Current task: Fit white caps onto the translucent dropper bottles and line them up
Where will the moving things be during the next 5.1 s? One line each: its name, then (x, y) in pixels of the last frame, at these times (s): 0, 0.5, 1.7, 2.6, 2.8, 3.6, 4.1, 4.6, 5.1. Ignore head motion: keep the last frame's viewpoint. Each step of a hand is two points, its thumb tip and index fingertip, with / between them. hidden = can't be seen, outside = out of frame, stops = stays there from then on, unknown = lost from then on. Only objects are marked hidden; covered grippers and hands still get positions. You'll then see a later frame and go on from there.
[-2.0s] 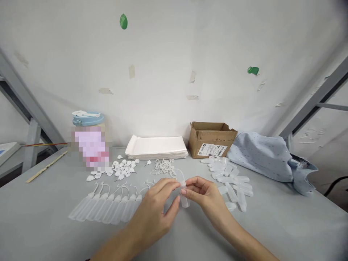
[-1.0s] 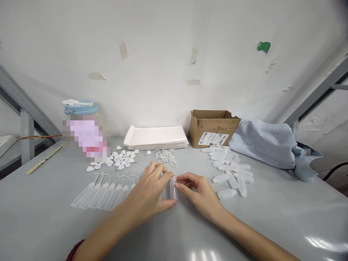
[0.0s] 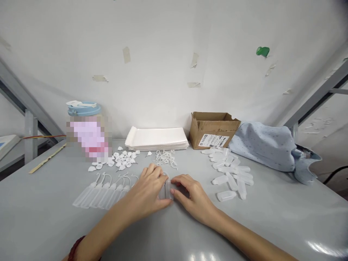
translucent dropper bottle: (220, 180) (220, 180) (220, 180) (220, 180) (221, 180) (200, 175) (197, 177) (192, 178) (190, 176)
left hand: (169, 198)/(169, 187) (169, 203)/(168, 189) (149, 158)/(147, 168) (168, 156)/(174, 154) (170, 158)/(175, 160) (186, 166)/(186, 167) (186, 169)/(186, 169) (186, 168)/(186, 170) (186, 171)/(188, 174)
right hand: (173, 190)/(169, 185) (173, 193)/(169, 186) (183, 188)/(180, 181) (226, 179)/(218, 176) (229, 182)/(217, 177) (194, 176)/(190, 173) (191, 179)/(190, 161) (188, 181)/(185, 168) (189, 177)/(184, 168)

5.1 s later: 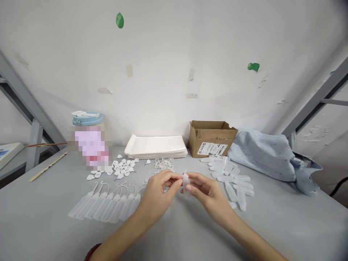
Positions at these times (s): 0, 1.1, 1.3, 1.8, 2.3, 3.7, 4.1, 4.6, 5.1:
translucent dropper bottle: (186, 186) (186, 193) (186, 197) (177, 204) (175, 203) (173, 206) stops
white cap with thin strap: (185, 176) (186, 181) (186, 184) (177, 192) (173, 192) stops
left hand: (183, 181)/(186, 184) (184, 200)/(189, 181) (181, 206)/(190, 188) (174, 208)/(179, 196) (173, 207)/(173, 198) (166, 185)/(164, 176) (154, 170)/(155, 175) (174, 173)/(176, 176) (165, 157)/(164, 161)
right hand: (186, 187)/(182, 177) (187, 181)/(180, 182) (187, 184)/(180, 187) (182, 198)/(176, 200) (182, 200)/(173, 197) (202, 180)/(195, 176) (214, 173)/(206, 169) (218, 177)/(209, 169) (218, 176)/(209, 167)

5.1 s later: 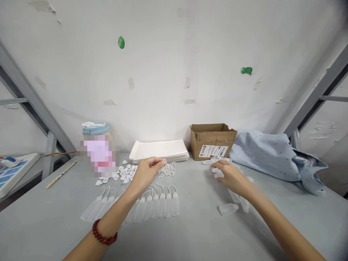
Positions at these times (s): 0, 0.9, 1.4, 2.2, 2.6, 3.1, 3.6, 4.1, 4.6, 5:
translucent dropper bottle: (228, 209) (228, 209) (192, 185) (183, 195) (184, 198) (184, 199) (188, 193) (190, 199) (190, 204) (187, 203)
white cap with thin strap: (164, 161) (169, 179) (177, 186) (178, 189) (183, 194) (182, 194) (185, 187) (189, 189) (188, 192) (185, 191)
left hand: (166, 161)/(166, 165) (168, 181)/(169, 180) (177, 185)/(175, 185) (179, 188)/(178, 188) (179, 194)/(185, 197) (181, 195)/(184, 196) (178, 192)/(182, 186) (184, 203)/(189, 193) (189, 212)/(191, 192) (184, 209)/(186, 190)
right hand: (219, 178)/(211, 169) (234, 213)/(223, 203) (192, 190)/(199, 185) (180, 204)/(188, 204) (182, 204)/(187, 211) (180, 203)/(187, 206) (181, 196)/(183, 188) (182, 198)/(188, 189) (182, 198)/(191, 192) (188, 191)/(186, 198)

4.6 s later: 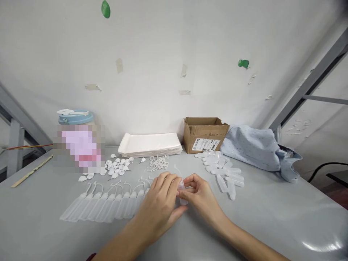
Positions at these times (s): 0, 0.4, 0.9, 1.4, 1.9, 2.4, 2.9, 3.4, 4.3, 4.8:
translucent dropper bottle: (183, 196) (180, 194) (176, 196) stops
white cap with thin strap: (181, 184) (178, 183) (175, 186) (173, 185) (174, 186) (174, 186) (174, 186) (174, 186) (174, 186) hidden
translucent dropper bottle: (222, 184) (222, 184) (222, 184) (222, 184) (222, 184) (222, 184) (222, 184) (217, 183) (185, 179) (184, 183)
white cap with thin strap: hidden hidden hidden hidden hidden hidden hidden (168, 155) (170, 178) (174, 184)
left hand: (182, 203)/(185, 184) (177, 201)/(180, 182) (175, 203)/(177, 188) (175, 203)/(177, 188) (155, 168)/(154, 164) (155, 166)/(158, 168) (164, 165)/(171, 165) (168, 155)/(169, 156) (170, 178)/(170, 179) (172, 185)/(175, 190)
right hand: (176, 190)/(184, 184) (182, 183)/(180, 190) (180, 187)/(177, 191) (179, 187)/(177, 191) (206, 171)/(205, 173) (219, 176)/(217, 175) (230, 181)/(213, 180) (227, 186)/(209, 186) (186, 185)/(180, 170) (183, 183)/(184, 180)

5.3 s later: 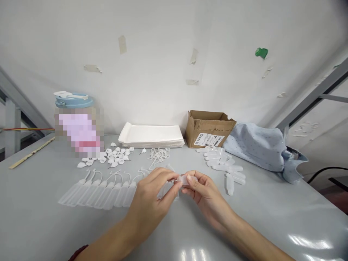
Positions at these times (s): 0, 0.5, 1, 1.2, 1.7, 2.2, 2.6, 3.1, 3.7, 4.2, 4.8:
translucent dropper bottle: (188, 181) (188, 194) (188, 182) (190, 181) (192, 188) (192, 189) (193, 181) (191, 185) (186, 187) (185, 190) (186, 192)
white cap with thin strap: (180, 179) (181, 182) (184, 175) (185, 172) (185, 178) (181, 181) (187, 171) (186, 174) (182, 178) stops
left hand: (178, 182)/(182, 182) (178, 183)/(183, 172) (183, 187)/(185, 174) (189, 188)/(190, 172) (188, 183)/(187, 178) (195, 184)/(187, 171) (192, 190)/(184, 170) (187, 190)/(188, 175) (182, 193)/(183, 180) (182, 196)/(182, 180) (171, 174)/(169, 164)
right hand: (187, 175)/(185, 182) (186, 180)/(178, 190) (188, 176)/(180, 178) (189, 172)/(180, 175) (183, 176)/(183, 183) (185, 175)/(183, 183) (188, 173)/(185, 171) (185, 174)/(184, 176) (185, 180)/(182, 184) (186, 181)/(183, 186) (211, 190)/(202, 177)

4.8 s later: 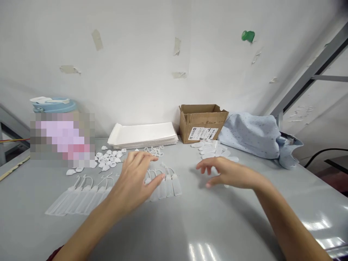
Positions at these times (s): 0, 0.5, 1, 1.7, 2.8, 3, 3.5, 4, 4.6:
translucent dropper bottle: (225, 177) (225, 177) (220, 182) (195, 171) (176, 178) (176, 179) (178, 181) (184, 177) (188, 180)
white cap with thin strap: hidden hidden hidden hidden (167, 177) (171, 175) (177, 169) (181, 166) (185, 167)
left hand: (162, 173)/(160, 162) (149, 162)/(148, 161) (143, 161)/(142, 162) (146, 155)/(148, 158) (167, 176)/(160, 190) (169, 177)/(171, 178) (170, 180)/(180, 177) (180, 186)/(182, 164) (183, 186)/(188, 172)
right hand: (206, 184)/(196, 171) (238, 184)/(220, 178) (226, 188)/(219, 185) (194, 175)/(196, 172) (176, 184)/(168, 175) (173, 185)/(172, 174) (175, 184)/(175, 171) (179, 175)/(183, 170) (187, 165)/(186, 173)

